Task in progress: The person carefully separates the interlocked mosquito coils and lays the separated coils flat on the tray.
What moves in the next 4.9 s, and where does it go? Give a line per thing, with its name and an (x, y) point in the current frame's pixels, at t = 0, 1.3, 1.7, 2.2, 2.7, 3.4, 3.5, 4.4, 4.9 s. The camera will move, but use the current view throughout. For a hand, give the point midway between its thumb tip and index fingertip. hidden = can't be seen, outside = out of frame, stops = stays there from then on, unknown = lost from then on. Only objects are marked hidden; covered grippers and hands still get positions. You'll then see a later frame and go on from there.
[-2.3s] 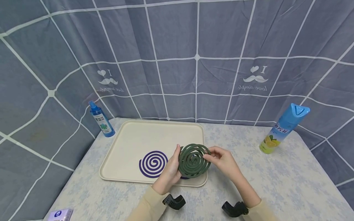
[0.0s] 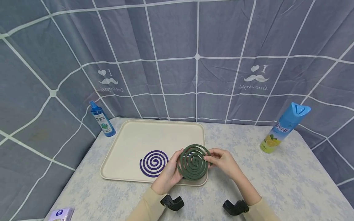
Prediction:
green mosquito coil: (192, 164) (191, 157) (189, 155) (182, 149) (173, 141) (164, 137) stops
green mosquito coil: (195, 161) (197, 155) (198, 152) (199, 147) (203, 138) (202, 134) (202, 134) (201, 134) (197, 135)
left hand: (185, 150) (179, 150) (175, 149) (169, 147) (157, 140) (152, 131) (152, 131) (163, 139) (160, 139)
right hand: (203, 158) (205, 153) (205, 152) (205, 149) (208, 142) (207, 136) (207, 136) (207, 136) (203, 136)

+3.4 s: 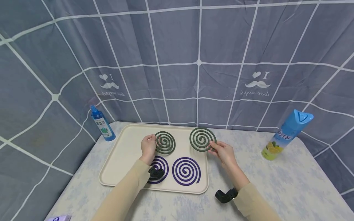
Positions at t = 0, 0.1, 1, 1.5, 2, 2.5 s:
green mosquito coil: (202, 139) (203, 139) (202, 140) (198, 140) (193, 143) (189, 143)
left hand: (152, 136) (152, 136) (163, 144) (160, 144) stops
right hand: (208, 142) (208, 142) (208, 142) (204, 142) (199, 141) (192, 146)

